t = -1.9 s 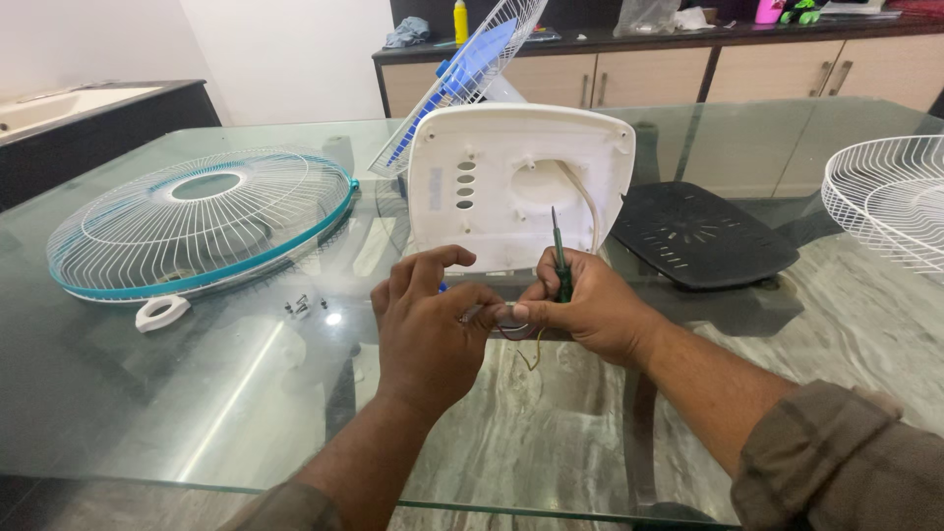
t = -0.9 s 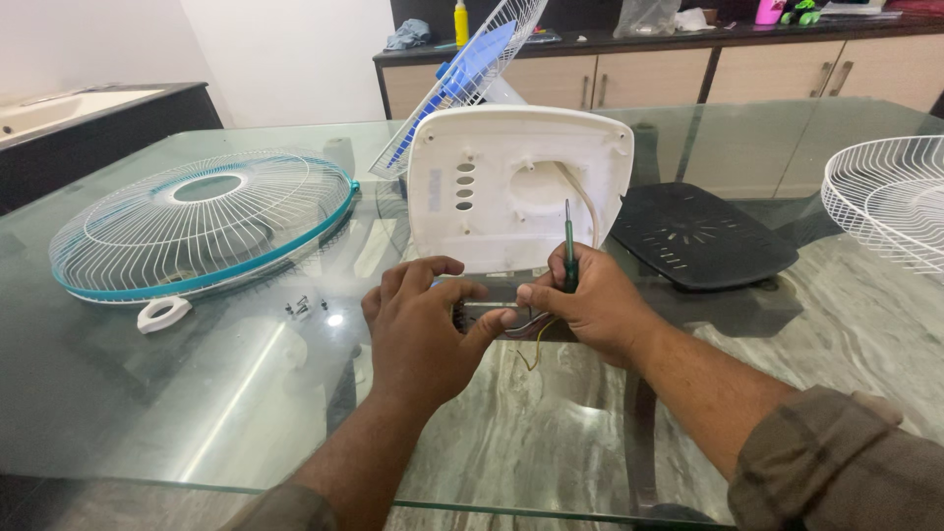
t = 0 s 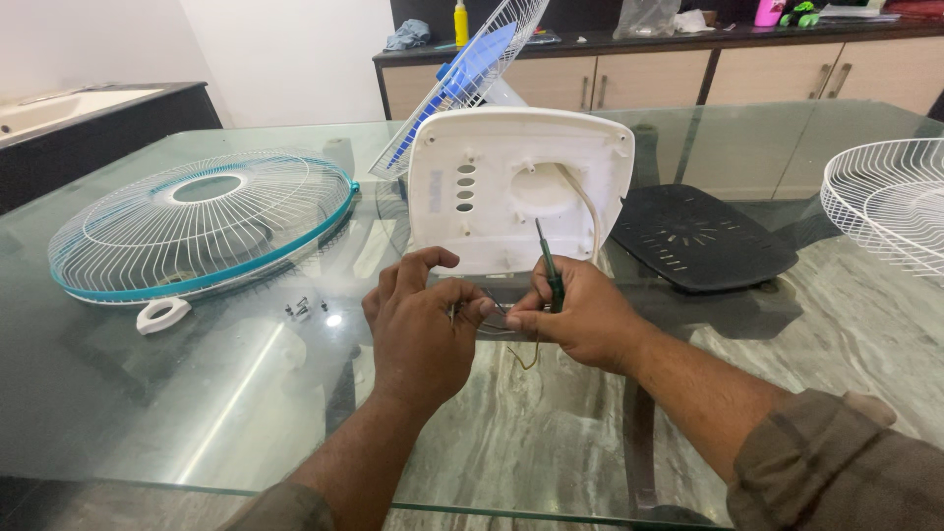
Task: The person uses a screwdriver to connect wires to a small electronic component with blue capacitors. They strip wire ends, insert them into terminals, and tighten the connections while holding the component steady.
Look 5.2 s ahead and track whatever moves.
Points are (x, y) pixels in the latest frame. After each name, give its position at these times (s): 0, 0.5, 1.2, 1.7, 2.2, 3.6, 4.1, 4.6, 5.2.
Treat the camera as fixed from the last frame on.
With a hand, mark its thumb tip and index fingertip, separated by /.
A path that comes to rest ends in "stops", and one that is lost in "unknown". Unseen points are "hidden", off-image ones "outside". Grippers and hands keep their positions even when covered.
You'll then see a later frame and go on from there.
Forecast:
green screwdriver: (550, 268) (551, 268) (568, 260) (559, 264) (546, 271) (536, 276) (536, 277) (547, 269) (553, 258)
switch component with blue caps: (450, 307) (445, 288) (457, 310) (447, 302) (445, 309) (451, 301) (478, 295) (467, 288) (457, 284)
white cable with colored wires: (519, 333) (519, 333) (529, 321) (517, 319) (508, 317) (515, 342) (524, 345) (518, 336) (524, 327)
left hand: (487, 307)/(480, 307) (481, 298)/(472, 308) (536, 364)/(498, 329) (500, 322)/(479, 313) (498, 308)/(468, 308) (452, 291)/(433, 286) (475, 297)/(464, 262) (463, 287)/(451, 263) (451, 281)/(434, 261)
right hand: (512, 317)/(543, 298) (510, 321)/(542, 299) (524, 297)/(558, 289) (518, 307)/(550, 292) (508, 326)/(537, 302) (508, 309)/(537, 311) (501, 334)/(532, 308) (518, 324)/(540, 300) (520, 306)/(550, 289)

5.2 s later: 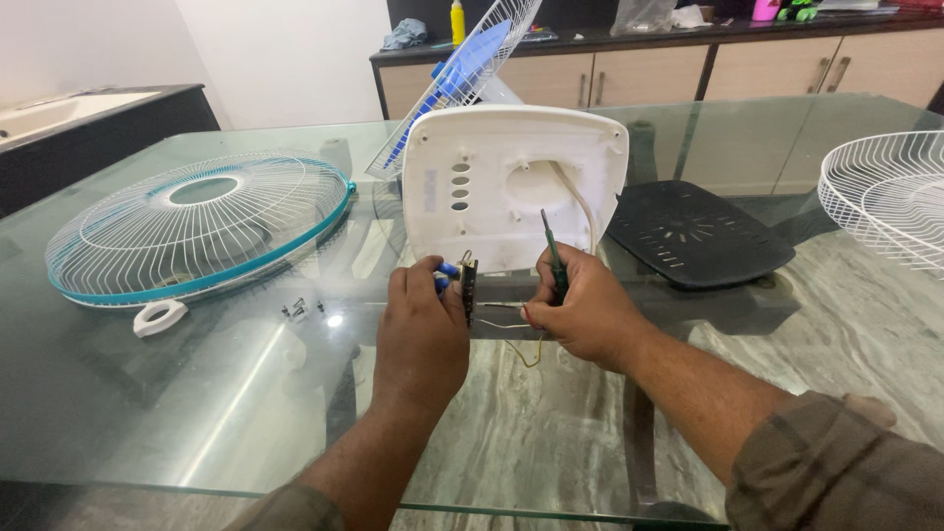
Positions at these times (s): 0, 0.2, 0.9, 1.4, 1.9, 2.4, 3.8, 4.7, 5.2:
green screwdriver: (555, 258) (558, 254) (563, 260) (553, 267) (547, 268) (550, 262) (557, 259) (538, 273) (530, 287)
switch component with blue caps: (459, 286) (459, 285) (459, 318) (454, 307) hidden hidden (445, 304) (455, 306) (465, 305)
left hand: (453, 284)/(436, 263) (451, 283)/(435, 266) (501, 320)/(492, 295) (482, 301)/(478, 300) (486, 301)/(474, 311) (469, 291)/(465, 300) (469, 290)/(464, 289) (466, 305)/(441, 285) (467, 295)/(445, 281)
right hand: (522, 307)/(552, 289) (527, 308)/(555, 288) (526, 310)/(554, 289) (521, 322)/(547, 295) (510, 318)/(538, 299) (511, 311)/(540, 291) (515, 308)/(547, 288) (529, 314)/(542, 300) (509, 339)/(533, 316)

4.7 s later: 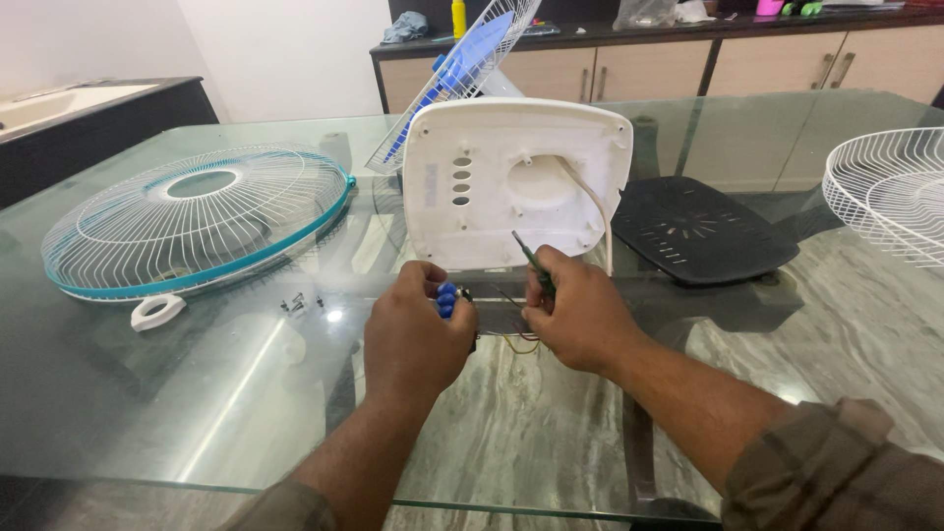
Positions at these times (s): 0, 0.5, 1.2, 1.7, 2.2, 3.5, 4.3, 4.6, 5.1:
green screwdriver: (537, 268) (529, 283) (529, 273) (503, 301) (508, 299) (530, 286) (540, 298) stops
switch component with blue caps: (453, 301) (462, 300) (448, 282) (453, 288) (459, 295) (409, 293) (396, 286) stops
left hand: (464, 300)/(438, 279) (465, 290)/(443, 275) (438, 271)/(439, 252) (440, 272)/(439, 250) (443, 268)/(446, 261) (422, 287)/(409, 266) (500, 309)/(498, 305) (482, 294)/(477, 296) (496, 306)/(488, 286)
right hand: (527, 310)/(540, 295) (507, 334)/(531, 311) (503, 325)/(529, 307) (500, 322)/(500, 312) (489, 321)/(505, 333) (511, 304)/(506, 301) (522, 317)/(518, 314) stops

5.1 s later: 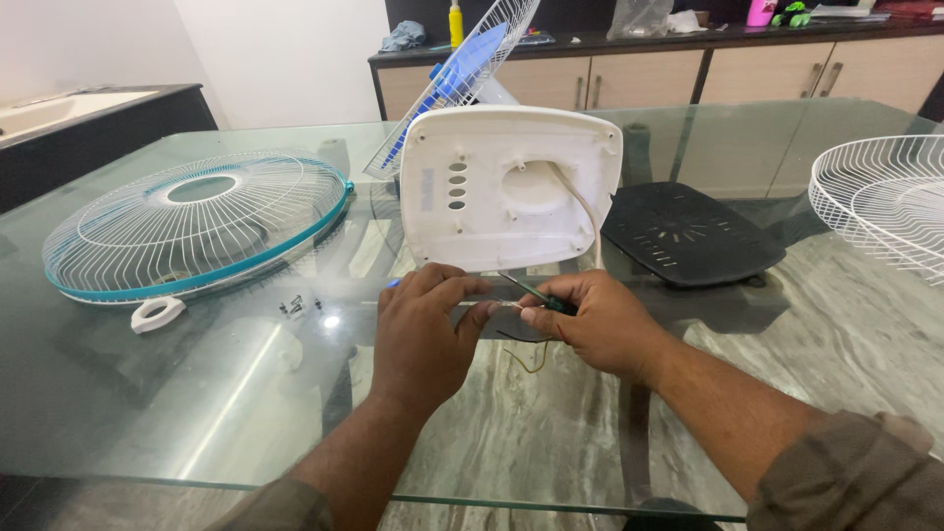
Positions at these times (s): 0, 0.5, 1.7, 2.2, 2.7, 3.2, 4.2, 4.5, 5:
left hand: (493, 308)/(485, 288) (484, 306)/(484, 295) (497, 311)/(499, 300) (499, 310)/(492, 309) (499, 307)/(493, 296) (492, 308)/(485, 315) (492, 306)/(486, 305) (493, 303)/(484, 306) (467, 279)/(478, 296)
right hand: (524, 316)/(520, 314) (523, 314)/(519, 317) (521, 322)/(519, 328) (517, 322)/(518, 331) (518, 324)/(517, 333) (518, 318)/(521, 325) (516, 317)/(527, 335) (514, 319)/(525, 336) (514, 315)/(516, 326)

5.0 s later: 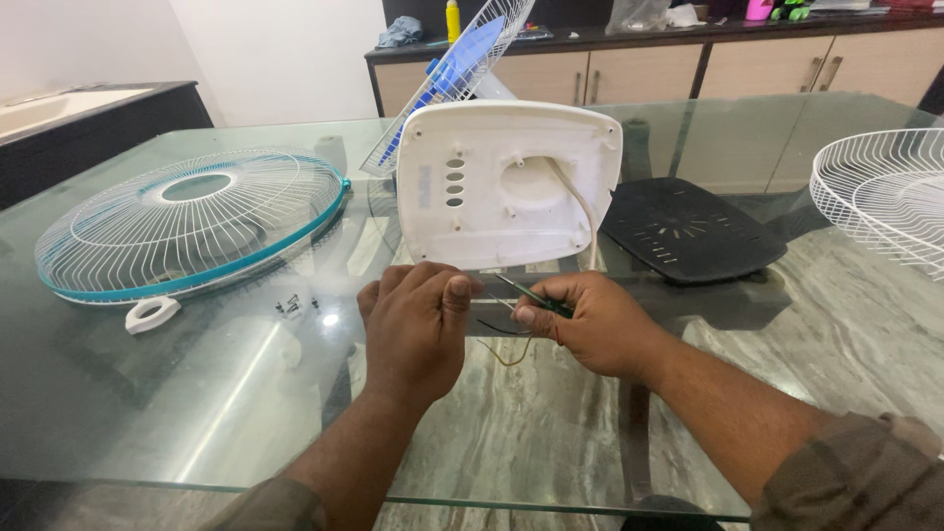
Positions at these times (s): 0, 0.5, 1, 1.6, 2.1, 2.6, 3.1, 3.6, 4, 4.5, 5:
green screwdriver: (538, 298) (548, 285) (605, 253) (565, 268) (589, 255) (618, 241) (647, 244) (678, 233) (660, 236) stops
white cable with colored wires: (518, 330) (530, 325) (552, 316) (537, 315) (550, 315) (561, 310) (570, 307) (606, 306) stops
left hand: (467, 276)/(477, 293) (483, 291)/(475, 291) (423, 258)/(407, 258) (442, 263)/(432, 269) (531, 358)/(493, 299) (513, 346)/(514, 333) (506, 338)/(495, 324) (496, 324)/(485, 288) (518, 296)/(500, 287) (522, 325)/(514, 326) (497, 299)/(485, 301)
right hand: (514, 313)/(517, 323) (525, 294)/(514, 298) (588, 276)/(595, 270) (555, 302)/(565, 294) (559, 289)/(576, 276) (585, 289)/(594, 263) (591, 277)/(620, 260) (627, 266)/(654, 246) (615, 271)/(642, 256) (616, 272)/(640, 255) (632, 290)/(641, 246)

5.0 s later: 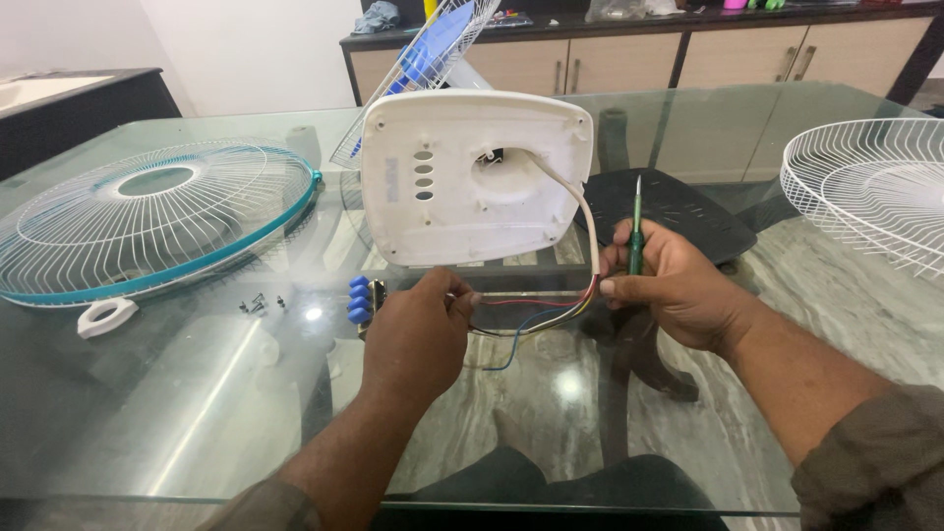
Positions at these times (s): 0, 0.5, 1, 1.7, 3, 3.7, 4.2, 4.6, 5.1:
green screwdriver: (636, 235) (629, 244) (641, 239) (641, 236) (627, 241) (628, 241) (636, 225) (627, 283) (644, 300)
left hand: (474, 297)/(462, 299) (466, 286)/(449, 292) (463, 270)/(444, 252) (501, 328)/(482, 242) (454, 286)/(448, 282) (529, 355)/(514, 350) (478, 323)/(472, 322) (480, 325)/(471, 324) (469, 314)/(455, 280)
right hand: (608, 285)/(616, 241) (592, 288)/(605, 254) (596, 272)/(617, 246) (604, 270)/(619, 245) (581, 283)/(603, 259) (581, 285)/(616, 260) (631, 224)/(631, 238) (617, 300)/(634, 281) (482, 383)/(490, 354)

